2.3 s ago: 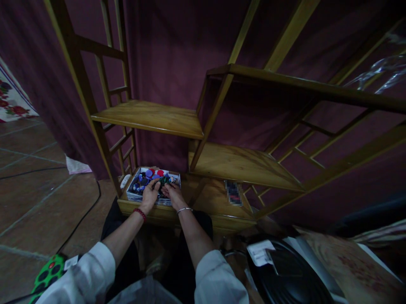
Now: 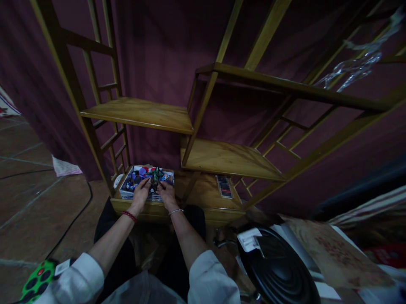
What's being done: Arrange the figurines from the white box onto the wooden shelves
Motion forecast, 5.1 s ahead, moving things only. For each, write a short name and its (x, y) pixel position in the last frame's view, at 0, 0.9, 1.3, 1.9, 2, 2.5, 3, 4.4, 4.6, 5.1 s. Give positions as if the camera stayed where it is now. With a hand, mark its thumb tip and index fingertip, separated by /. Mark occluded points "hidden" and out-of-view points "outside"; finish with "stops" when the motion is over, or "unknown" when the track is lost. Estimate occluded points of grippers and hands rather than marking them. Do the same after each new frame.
green caped figurine: (155, 178) (154, 179) (154, 179) (153, 179) (153, 180) (152, 180) (152, 180) (153, 184) (153, 185) (155, 188)
left hand: (151, 181)/(150, 178) (150, 184)/(146, 184) (149, 184)/(147, 184) (148, 183)/(146, 184) (148, 184)/(146, 184) (149, 185)/(147, 182) (148, 185)/(149, 181) (147, 190)/(149, 182) (146, 192)/(149, 183) (150, 193)/(151, 186)
right hand: (158, 186)/(158, 181) (157, 188)/(157, 181) (157, 187)/(158, 181) (158, 186)/(158, 181) (157, 186)/(158, 181) (156, 187)/(156, 183) (156, 188)/(155, 184) (156, 193)/(156, 186) (156, 193)/(156, 187) (157, 196)/(157, 189)

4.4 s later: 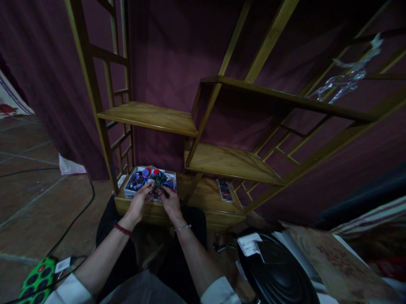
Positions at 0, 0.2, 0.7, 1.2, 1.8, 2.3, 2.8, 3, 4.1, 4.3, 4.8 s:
green caped figurine: (158, 183) (158, 184) (160, 187) (164, 189) (176, 194) (193, 193) (210, 190) (217, 188) (263, 168) (276, 164) (323, 148)
left hand: (153, 188)/(154, 181) (152, 190)/(154, 182) (156, 191)/(156, 185) (161, 194)/(162, 187) (173, 201)/(175, 191) (188, 201)/(187, 194) (206, 199)/(206, 193) (214, 197)/(213, 190) (264, 179)/(260, 166) (279, 177)/(271, 161) (333, 160)/(314, 146)
right hand: (160, 192)/(160, 186) (160, 193)/(160, 186) (161, 195)/(161, 188) (166, 199)/(165, 192) (178, 204)/(177, 195) (195, 207)/(195, 195) (210, 204)/(211, 197) (218, 203)/(219, 196) (264, 187)/(261, 178) (276, 183)/(271, 174) (321, 172)/(311, 161)

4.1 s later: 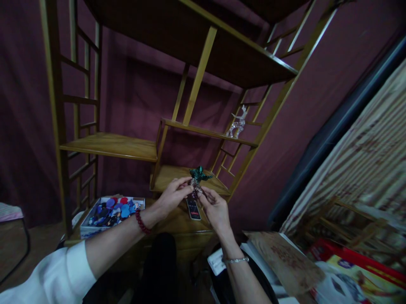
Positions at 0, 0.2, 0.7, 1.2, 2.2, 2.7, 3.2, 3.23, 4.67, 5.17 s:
green caped figurine: (197, 180) (203, 176) (219, 164) (236, 148) (239, 117) (232, 116) (223, 116) (223, 116) (214, 118) (212, 118)
left hand: (194, 187)/(195, 178) (200, 184)/(199, 175) (218, 170)/(216, 163) (235, 151)/(230, 149) (236, 120)/(235, 119) (227, 119)/(228, 117) (217, 123)/(217, 121) (218, 123)/(217, 120) (208, 121)/(209, 120) unknown
right hand: (199, 193)/(200, 188) (204, 189)/(204, 184) (221, 178)/(221, 172) (239, 161)/(239, 156) unknown

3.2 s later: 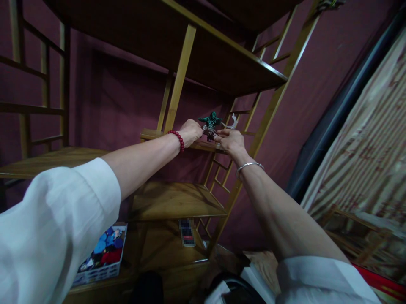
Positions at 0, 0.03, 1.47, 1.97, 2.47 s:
green caped figurine: (211, 126) (211, 126) (200, 128) stops
left hand: (204, 134)/(204, 131) (205, 134)/(204, 131) (194, 132)/(194, 131) unknown
right hand: (214, 137)/(216, 133) (213, 137)/(216, 133) (205, 139)/(206, 136) stops

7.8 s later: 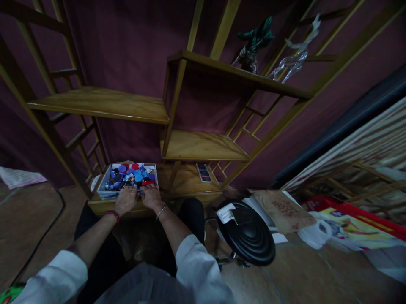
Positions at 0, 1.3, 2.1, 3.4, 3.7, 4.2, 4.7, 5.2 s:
left hand: (137, 194)/(136, 192) (137, 196)/(136, 192) (139, 191)/(138, 192) (131, 186)/(130, 184) (134, 186)/(130, 185) unknown
right hand: (142, 195)/(140, 191) (143, 195)/(141, 191) (142, 195)/(142, 192) (138, 185)/(138, 186) stops

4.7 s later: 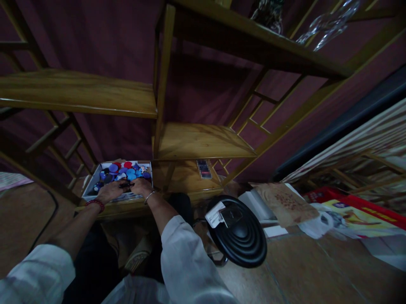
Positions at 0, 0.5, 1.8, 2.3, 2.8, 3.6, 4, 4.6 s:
right hand: (131, 189)/(129, 187) (131, 188)/(129, 185) (134, 185)/(131, 182) (131, 180)/(127, 178) (127, 178)/(122, 175) (124, 177)/(122, 174) (127, 173)/(124, 172) (125, 177)/(123, 172)

